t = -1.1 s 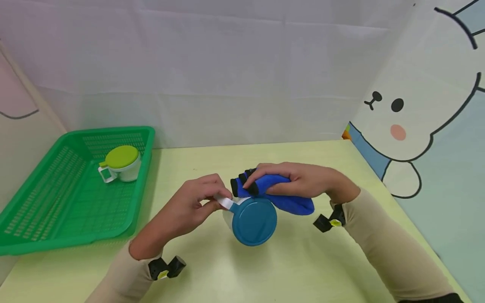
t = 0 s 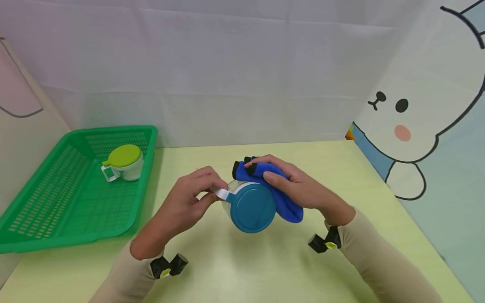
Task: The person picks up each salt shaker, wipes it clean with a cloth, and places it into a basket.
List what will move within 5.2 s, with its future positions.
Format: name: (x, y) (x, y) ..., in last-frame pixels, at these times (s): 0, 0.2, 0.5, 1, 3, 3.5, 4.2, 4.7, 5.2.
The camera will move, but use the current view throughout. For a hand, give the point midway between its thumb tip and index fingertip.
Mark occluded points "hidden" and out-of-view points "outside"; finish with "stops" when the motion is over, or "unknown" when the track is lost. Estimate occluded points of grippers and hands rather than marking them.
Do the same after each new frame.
white salt shaker with blue lid: (249, 206) (249, 206) (248, 205) (247, 196) (246, 171) (240, 175) (249, 173) (239, 181) (245, 174)
blue cloth with black trim: (274, 189) (276, 189) (273, 190) (278, 188) hidden (276, 186) (283, 169) (270, 179) (281, 170)
left hand: (224, 196) (225, 195) (225, 195) (220, 190) (223, 173) (222, 175) (230, 170) (236, 172) (229, 172)

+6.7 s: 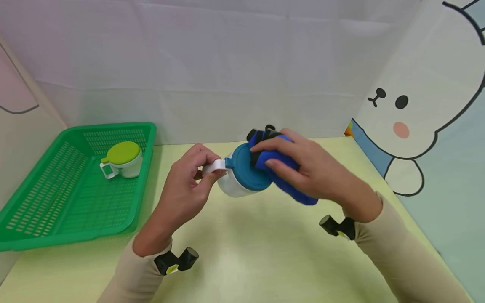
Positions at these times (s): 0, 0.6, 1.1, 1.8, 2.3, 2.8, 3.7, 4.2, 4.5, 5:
white salt shaker with blue lid: (244, 171) (233, 163) (237, 164) (241, 165) (251, 173) (250, 176) (249, 178) (234, 180) (238, 170) (233, 173)
blue cloth with black trim: (280, 165) (261, 183) (279, 170) (287, 172) (280, 159) (278, 163) (278, 167) (263, 182) (273, 175) (265, 181)
right hand: (255, 164) (247, 181) (255, 172) (263, 165) (260, 162) (258, 163) (257, 166) (248, 178) (255, 172) (251, 167)

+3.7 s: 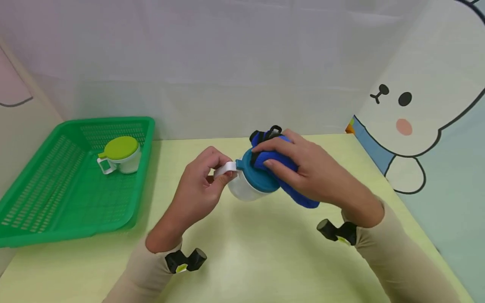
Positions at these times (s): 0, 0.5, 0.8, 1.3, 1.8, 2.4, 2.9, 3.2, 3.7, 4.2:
white salt shaker with blue lid: (251, 176) (236, 177) (240, 167) (235, 170) (239, 167) (238, 155) (253, 169) (251, 150) (238, 134) (214, 146)
blue cloth with black trim: (281, 165) (266, 181) (276, 173) (268, 179) (272, 164) (253, 176) (286, 168) (280, 168) (264, 168) (290, 156)
left hand: (231, 171) (230, 172) (224, 167) (226, 169) (223, 167) (226, 166) (223, 168) (227, 156) (217, 144) (186, 144)
right hand: (259, 164) (251, 176) (258, 169) (254, 165) (254, 155) (245, 169) (279, 133) (287, 140) (258, 167) (288, 146)

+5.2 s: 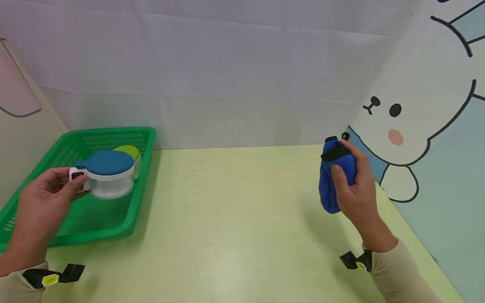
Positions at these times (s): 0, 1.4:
white salt shaker with blue lid: (108, 173) (104, 200)
blue cloth with black trim: (334, 174) (335, 200)
left hand: (83, 177) (75, 196)
right hand: (336, 155) (324, 187)

